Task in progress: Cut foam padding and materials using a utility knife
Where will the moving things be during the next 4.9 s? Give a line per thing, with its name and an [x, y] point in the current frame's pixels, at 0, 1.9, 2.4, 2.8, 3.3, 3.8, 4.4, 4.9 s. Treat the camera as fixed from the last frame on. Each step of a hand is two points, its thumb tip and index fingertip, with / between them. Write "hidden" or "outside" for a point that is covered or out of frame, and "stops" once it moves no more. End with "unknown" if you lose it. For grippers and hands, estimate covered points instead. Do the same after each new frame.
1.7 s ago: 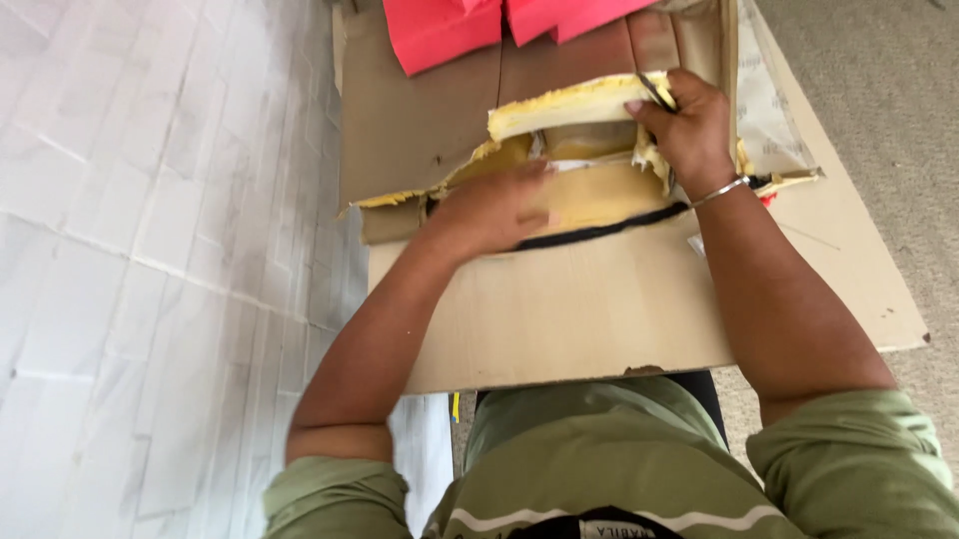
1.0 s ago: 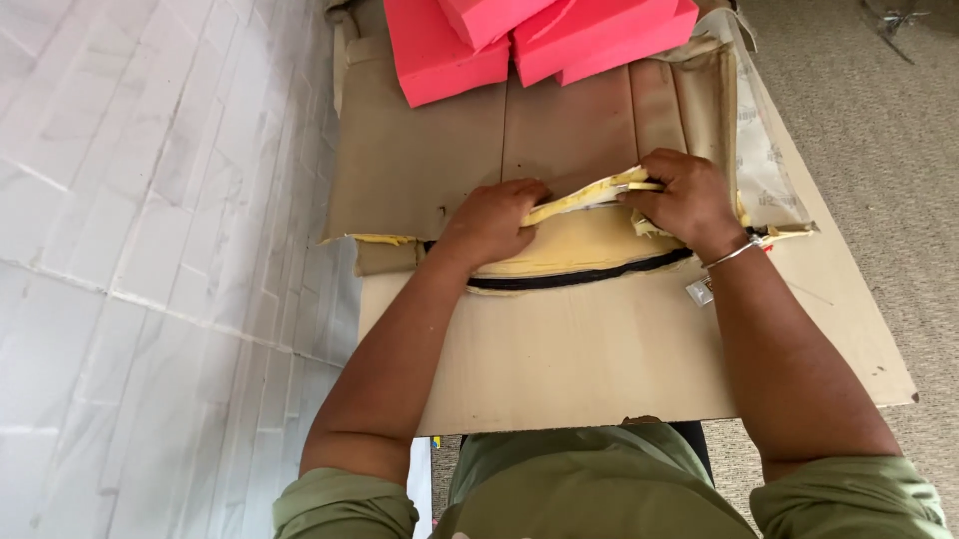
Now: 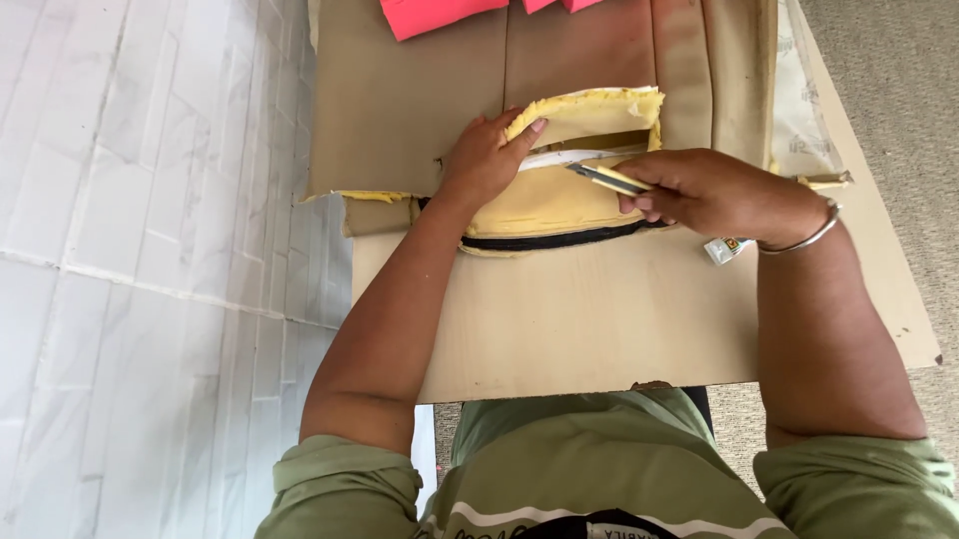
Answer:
yellow utility knife: [617, 181] [636, 267] [627, 275] [651, 204] outside [683, 21] [692, 55] [673, 52]
red foam block: hidden outside [502, 14] [493, 8] [500, 20] [498, 80] [483, 91] [479, 103]
tan padded seat cover: [539, 93] [678, 119] stops
thin red foam strip: hidden hidden [600, 56] [603, 37] hidden hidden hidden [596, 72]
left hand: [541, 122]/[525, 107] [535, 110]/[527, 56] [461, 39]/[457, 23] [428, 29]/[445, 10] [552, 101]/[562, 80] [533, 85]/outside [583, 173]/[584, 94] [593, 85]/[555, 31]
right hand: [641, 202]/[621, 212] outside [661, 264]/[625, 254] [686, 215]/[671, 213] [647, 28]/outside [652, 67]/outside [671, 83]/[680, 71] [677, 89]/[678, 102]

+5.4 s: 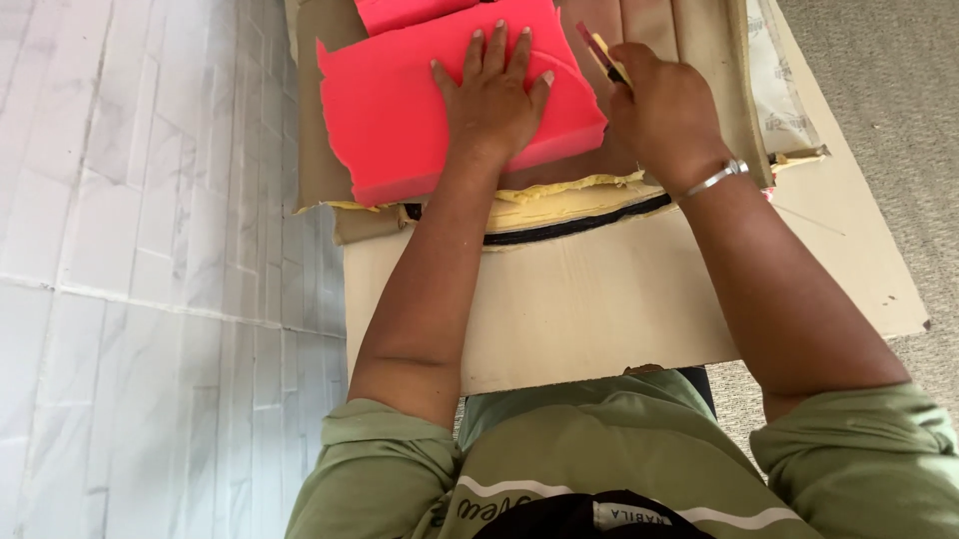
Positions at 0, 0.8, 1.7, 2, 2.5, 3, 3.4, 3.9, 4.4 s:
yellow utility knife: [605, 58] [612, 115] [607, 115] [602, 109] [602, 113] [646, 110] [619, 29] [598, 44] [582, 18]
red foam block: [454, 102] [454, 102] [454, 102] [454, 102] [454, 102] [454, 102] [457, 96] [456, 123] [447, 118]
thin red foam strip: [562, 64] [562, 64] [581, 73] [578, 64] [575, 59] [539, 64] [520, 199] stops
left hand: [546, 71]/[524, 31] [566, 55]/[569, 63] [587, 61]/[584, 85] [582, 55]/[583, 76] [577, 48]/[573, 63] [559, 35]/[579, 61] [529, 39]/outside [535, 31]/[506, 21] [545, 26]/[515, 5]
right hand: [628, 88]/[621, 52] [648, 146]/[627, 116] [647, 164]/[626, 128] [638, 169]/[618, 129] [645, 171]/[619, 136] [679, 159]/[663, 143] [641, 68]/[632, 40] [623, 87]/[608, 52] [606, 92]/[599, 29]

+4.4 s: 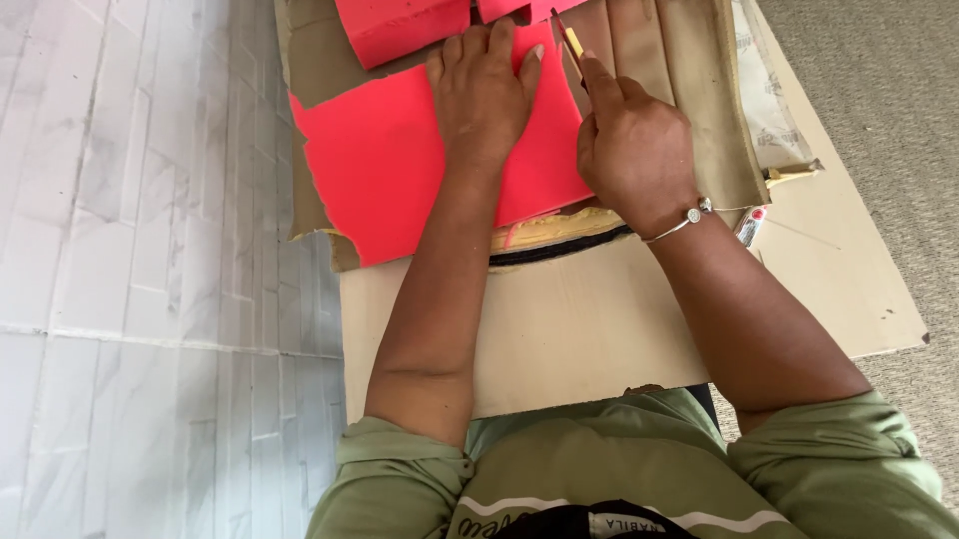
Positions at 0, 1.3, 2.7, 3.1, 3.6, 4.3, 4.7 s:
yellow utility knife: [572, 45] [563, 52] [585, 109] [579, 96] [616, 90] [596, 102] [568, 91]
red foam block: [441, 144] [439, 147] [441, 146] [439, 147] [451, 154] [451, 162] [451, 162]
left hand: [536, 51]/[505, 31] [537, 51]/[509, 30] [533, 51]/[506, 32] [534, 49]/[505, 29] [546, 66]/[542, 39] [555, 42]/[548, 50] [561, 38]/[549, 53]
right hand: [599, 116]/[590, 55] [591, 131]/[576, 82] [615, 153]/[603, 133] [610, 155]/[586, 107] [645, 132]/[637, 118] [629, 144]/[609, 119] [603, 146]/[581, 104]

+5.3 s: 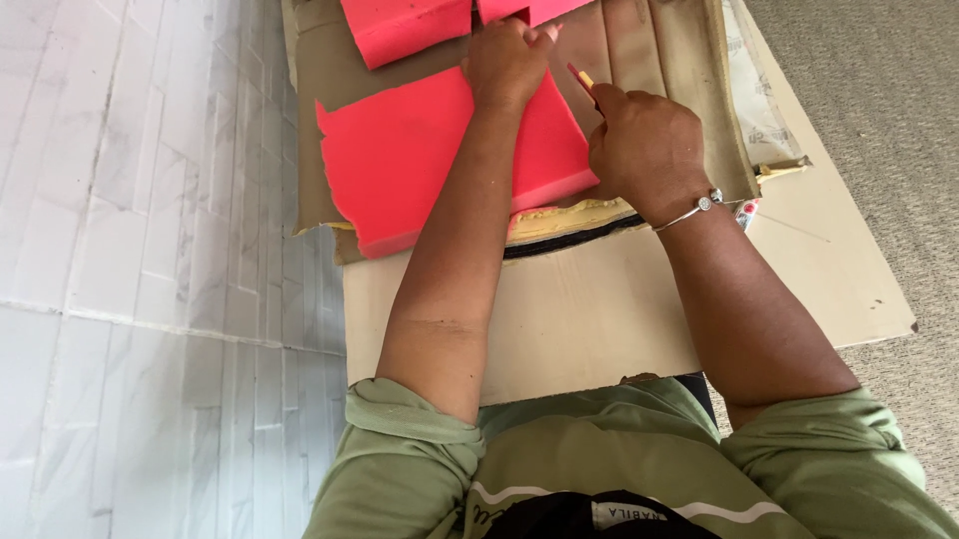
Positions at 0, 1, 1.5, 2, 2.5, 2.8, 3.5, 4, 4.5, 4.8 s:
yellow utility knife: [586, 85] [598, 73] [602, 62] [621, 56] [667, 27] [668, 23] [659, 32] [634, 47] [667, 27] [681, 34]
red foam block: [453, 153] [453, 153] [453, 153] [453, 140] [397, 108] [354, 84] [483, 120] [485, 125] [463, 112] [414, 103]
left hand: [551, 26]/[535, 52] [557, 67]/[548, 69] [544, 10]/[544, 48] [519, 113]/[469, 63] unknown
right hand: [618, 129]/[604, 111] [625, 116]/[612, 95] [627, 105]/[617, 86] [644, 95]/[633, 81] [688, 71]/[678, 42] [689, 64]/[678, 22] [675, 69]/[665, 28] [660, 83]/[644, 54] [684, 69]/[673, 34] [697, 66]/[687, 27]

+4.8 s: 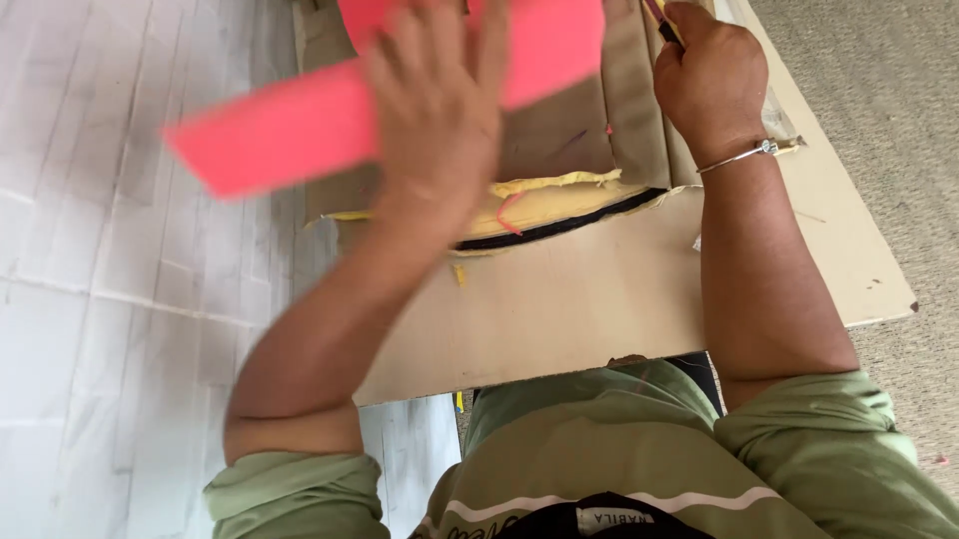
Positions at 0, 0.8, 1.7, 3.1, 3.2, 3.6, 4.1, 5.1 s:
yellow utility knife: [662, 21] [574, 63] [558, 77] [573, 122] [574, 128] [578, 141] [585, 166] [592, 213]
red foam block: [390, 97] [455, 163] stops
left hand: [455, 62]/outside [528, 60]/[502, 98] [531, 61]/[515, 86] [527, 61]/[514, 90] [529, 61]/[515, 88] [529, 60]/[516, 84] [530, 60]/[517, 84] [527, 62]/[511, 91]
right hand: [680, 51]/[669, 14] [603, 102]/[585, 75] [581, 108]/[575, 100] [597, 142]/[591, 150] [601, 151]/[591, 151] [608, 172]/[596, 172] [616, 209]/[593, 191] [622, 268]/[607, 221]

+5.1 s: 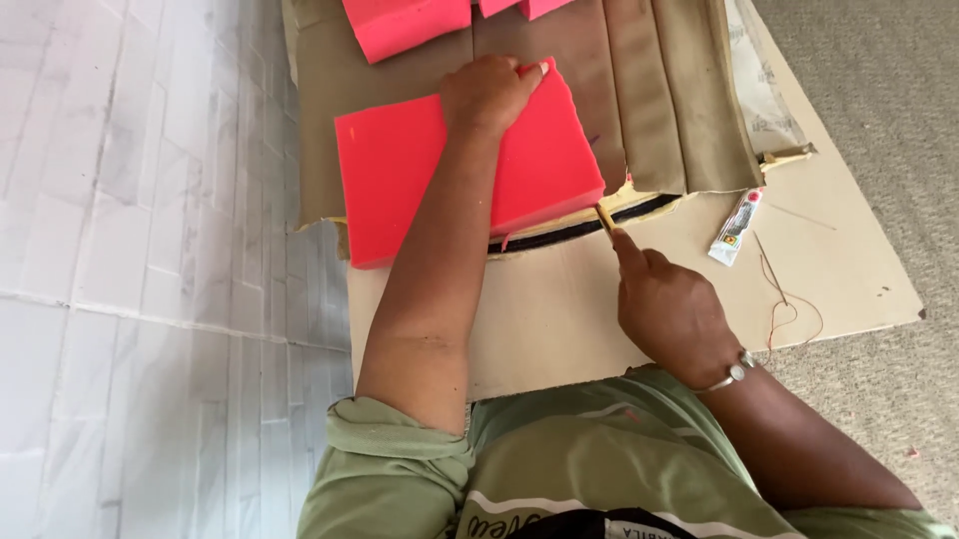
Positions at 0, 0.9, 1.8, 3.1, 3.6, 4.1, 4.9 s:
yellow utility knife: [605, 220] [576, 86] [597, 164] [641, 30] [647, 54] [572, 90] [533, 80]
red foam block: [465, 163] [460, 161] [463, 165] hidden [439, 156] [433, 157] [429, 163]
right hand: [636, 277]/[621, 228] [603, 133]/[588, 118] [620, 204]/[605, 188] [660, 83]/[659, 22] [655, 92]/[663, 44] [598, 146]/[577, 94] [569, 132]/[545, 100]

